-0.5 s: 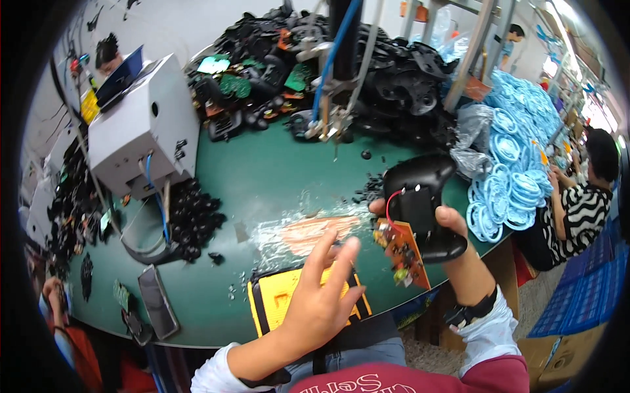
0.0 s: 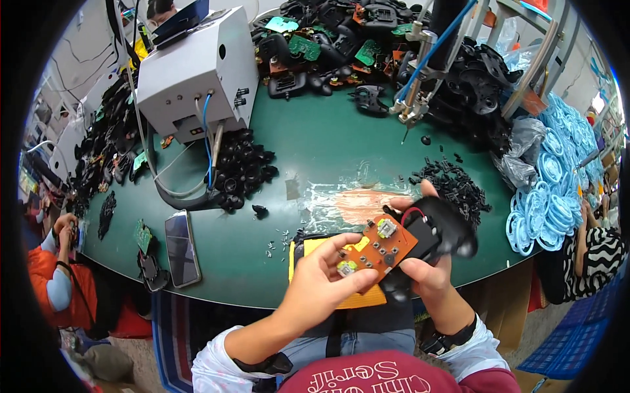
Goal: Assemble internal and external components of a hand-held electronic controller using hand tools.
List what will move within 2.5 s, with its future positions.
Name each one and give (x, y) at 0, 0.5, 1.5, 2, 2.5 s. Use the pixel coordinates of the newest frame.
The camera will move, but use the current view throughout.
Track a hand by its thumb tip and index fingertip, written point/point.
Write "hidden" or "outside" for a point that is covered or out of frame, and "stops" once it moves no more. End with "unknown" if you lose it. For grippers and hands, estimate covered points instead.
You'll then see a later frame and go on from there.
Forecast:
black controller shell: (431, 241) (349, 276) (342, 273) (360, 269) (360, 269)
orange circuit board with joysticks: (374, 253) (332, 237) (317, 233) (330, 245) (342, 256)
left hand: (375, 274)/(362, 239) (330, 248)/(323, 230) (317, 238)/(312, 227) (330, 253)/(323, 236) (344, 261)/(339, 245)
right hand: (408, 263)/(419, 183) (382, 298)/(381, 241) (372, 293)/(377, 285) (413, 183)/(415, 179) (421, 233)/(417, 227)

